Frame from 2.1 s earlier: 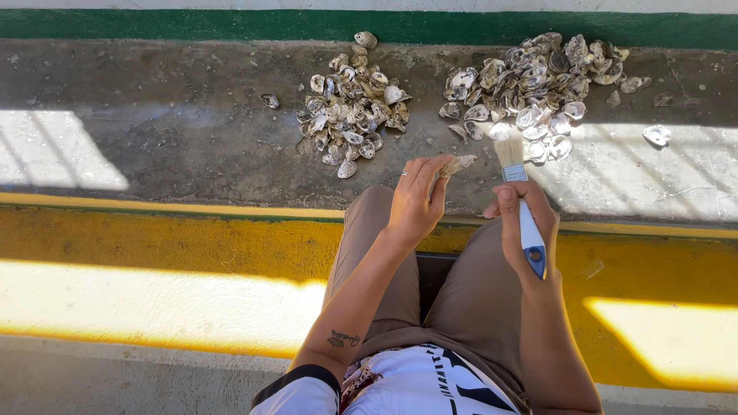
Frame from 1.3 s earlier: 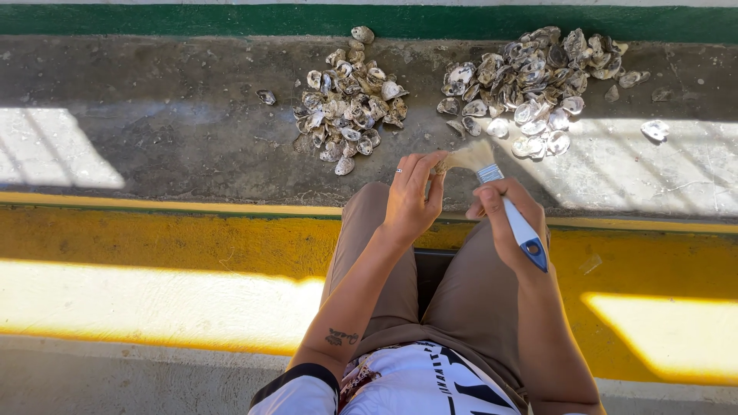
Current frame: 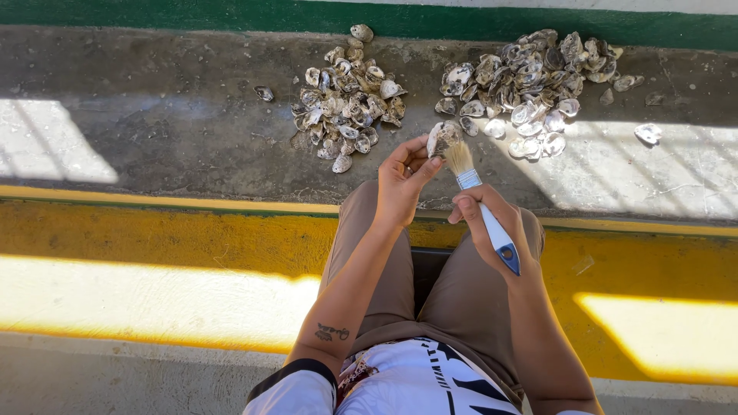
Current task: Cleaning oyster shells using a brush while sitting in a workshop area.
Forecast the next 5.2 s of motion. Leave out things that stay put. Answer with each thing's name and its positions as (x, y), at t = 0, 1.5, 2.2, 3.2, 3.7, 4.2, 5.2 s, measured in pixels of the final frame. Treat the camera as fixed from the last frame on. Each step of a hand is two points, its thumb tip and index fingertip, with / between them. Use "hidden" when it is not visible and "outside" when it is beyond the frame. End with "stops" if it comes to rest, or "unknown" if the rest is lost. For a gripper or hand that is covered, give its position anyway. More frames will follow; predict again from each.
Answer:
white and blue paintbrush: (480, 203) (492, 210) (489, 206) (510, 183) (501, 210) (464, 212) (495, 201)
rough whitish oyster shell: (443, 138) (445, 156) (449, 155) (463, 163) (434, 157) (436, 158) (445, 165)
left hand: (436, 160)/(431, 137) (435, 170)/(435, 150) (441, 173)/(439, 152) (446, 173)/(456, 153) (411, 154)/(439, 140) (413, 158)/(445, 140) (423, 159)/(447, 141)
right hand: (458, 197)/(458, 203) (473, 201)/(471, 201) (467, 196)/(464, 199) (471, 181)/(491, 177) (503, 209)/(484, 204) (444, 210)/(441, 208) (477, 189)/(474, 187)

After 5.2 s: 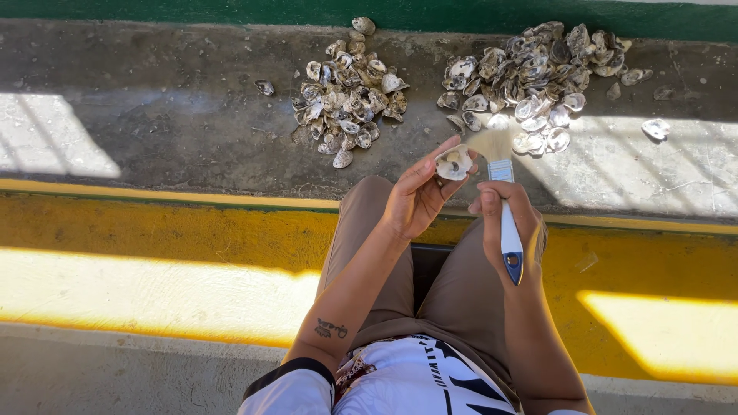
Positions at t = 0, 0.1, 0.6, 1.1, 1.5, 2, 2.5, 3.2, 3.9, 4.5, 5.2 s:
white and blue paintbrush: (505, 202) (508, 209) (488, 217) (475, 229) (500, 221) (483, 230) (480, 227) (499, 223) (472, 231) (473, 225) (480, 230)
left hand: (431, 156)/(456, 138) (428, 154)/(453, 134) (434, 163)/(451, 136) (435, 168)/(447, 135) (433, 166)/(445, 136) (429, 169)/(449, 142) (426, 165)/(456, 148) (425, 169)/(451, 143) (429, 162)/(462, 152) (431, 167)/(453, 148) (427, 170)/(451, 148)
right hand: (486, 189)/(483, 186) (495, 199)/(487, 196) (471, 208)/(463, 207) (450, 223)/(447, 221) (483, 207)/(484, 189) (460, 218)/(464, 204) (457, 213)/(458, 206) (472, 211)/(482, 197) (449, 219)/(453, 211) (452, 215)/(457, 212) (464, 212)/(465, 207)

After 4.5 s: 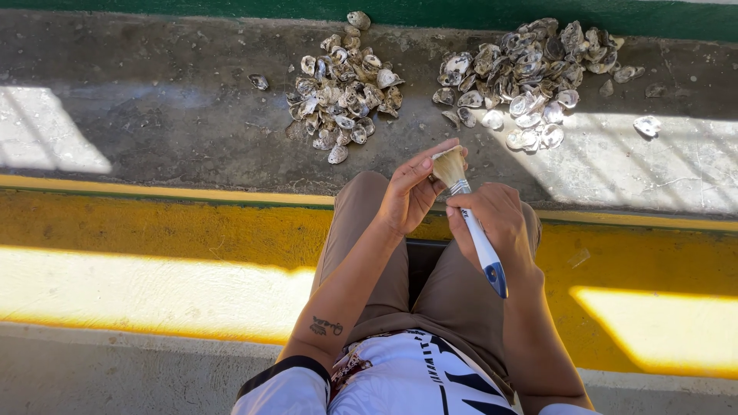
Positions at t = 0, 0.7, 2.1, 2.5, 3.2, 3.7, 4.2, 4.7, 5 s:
white and blue paintbrush: (472, 219) (479, 224) (536, 212) (550, 158) (519, 131) (461, 161) (510, 183) (502, 202) (502, 203)
rough whitish oyster shell: (447, 159) (442, 165) (348, 128) (342, 112) stops
white oyster shell with dark spot: (492, 119) (492, 119) (492, 119) (492, 119) (492, 119) (448, 168) (447, 153) (453, 162) (453, 166)
left hand: (429, 161)/(452, 143) (425, 164)/(449, 143) (357, 129)/(333, 125) (404, 159)/(379, 140) (415, 175)/(405, 158) (428, 166)/(435, 162) (428, 147)/(446, 141) (434, 155)/(463, 150) (437, 159)/(460, 150)
right hand: (450, 210)/(455, 206) (462, 207)/(464, 201) (520, 197)/(522, 184) (532, 157)/(540, 150) (503, 144)/(511, 132) (456, 169)/(449, 157) (517, 181)/(490, 169) (505, 196)/(475, 194) (485, 191)/(482, 183)

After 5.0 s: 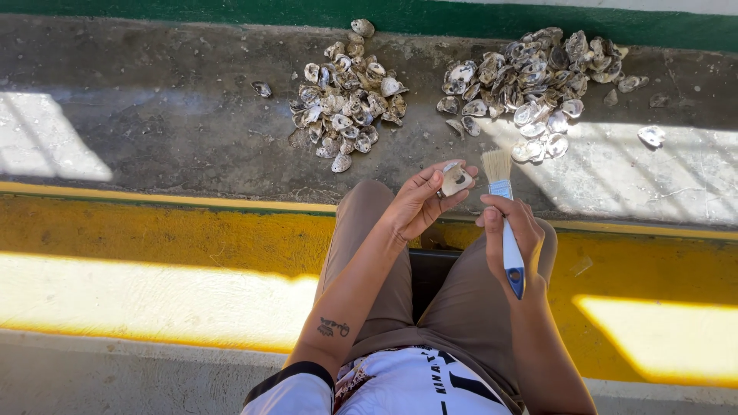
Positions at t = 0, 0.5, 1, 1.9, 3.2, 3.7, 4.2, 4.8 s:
white and blue paintbrush: (505, 219) (486, 226) (482, 222) (499, 218) (524, 214) (501, 232) (489, 237) (518, 224)
left hand: (439, 171)/(462, 162) (437, 163)/(464, 155) (445, 164)/(472, 159) (440, 173)/(454, 150) (437, 170)/(455, 146) (439, 179)/(457, 149) (442, 199)/(457, 160) (446, 212)/(461, 165)
right hand: (489, 207)/(485, 198) (471, 215)/(464, 209) (465, 211)/(457, 209) (482, 204)/(490, 190) (515, 198)/(514, 185) (488, 220)/(482, 212) (472, 223)/(468, 220) (506, 206)/(511, 198)

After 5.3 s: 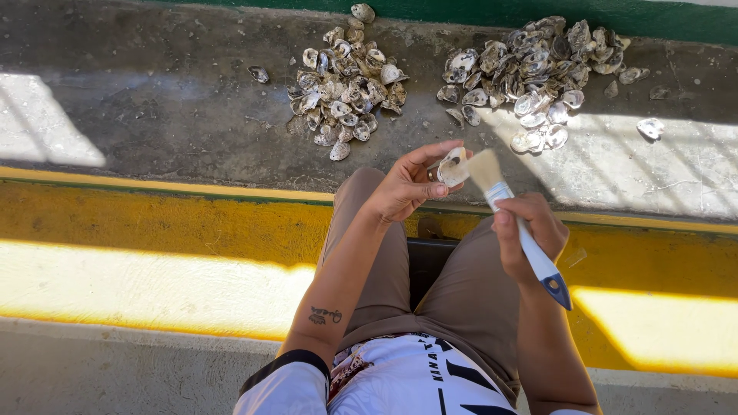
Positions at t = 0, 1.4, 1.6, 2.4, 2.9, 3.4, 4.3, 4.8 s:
white and blue paintbrush: (517, 226) (499, 224) (514, 209) (511, 216) (529, 204) (528, 201) (507, 219) (508, 214)
left hand: (447, 193)/(459, 145) (455, 190)/(462, 144) (458, 191)/(466, 148) (457, 191)/(466, 151) (452, 188)/(460, 148) (448, 190)/(459, 151) (449, 198)/(464, 158) (452, 199)/(462, 160)
right hand: (501, 210)/(503, 205) (484, 211)/(483, 208) (493, 190)/(499, 185) (492, 199)/(496, 192) (514, 186)/(511, 182) (521, 186)/(517, 182) (487, 201)/(490, 194) (485, 202)/(491, 196)

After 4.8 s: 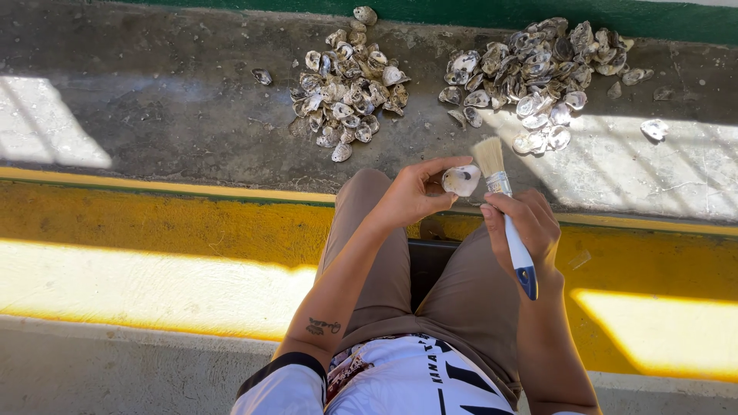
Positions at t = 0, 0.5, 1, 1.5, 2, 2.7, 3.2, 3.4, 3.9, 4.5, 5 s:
white and blue paintbrush: (507, 214) (503, 211) (503, 206) (497, 129) (488, 126) (504, 141) (503, 218) (534, 219) (528, 217) (501, 233) (488, 229)
white oyster shell with dark spot: (461, 180) (447, 195) (366, 127) (391, 155) stops
dark and tan oyster shell: hidden hidden hidden hidden hidden (452, 142) (467, 165) (467, 168) (462, 165) (454, 151) (453, 148)
left hand: (454, 199)/(463, 160) (443, 210)/(457, 178) (384, 152)/(352, 132) (393, 172)/(387, 157) (395, 175)/(392, 161) (442, 150)/(444, 142) (452, 172)/(454, 164) (452, 174)/(455, 169) (449, 172)/(452, 166) (441, 164)/(442, 154) (437, 161)/(440, 154)
right hand: (485, 202)/(491, 197) (482, 203)/(489, 193) (489, 207)/(490, 194) (482, 138)/(487, 129) (470, 133)/(478, 129) (458, 157)/(475, 145) (508, 220)/(488, 216) (531, 213)/(514, 208) (526, 207)/(506, 211) (500, 235)/(479, 229) (481, 233)/(466, 228)

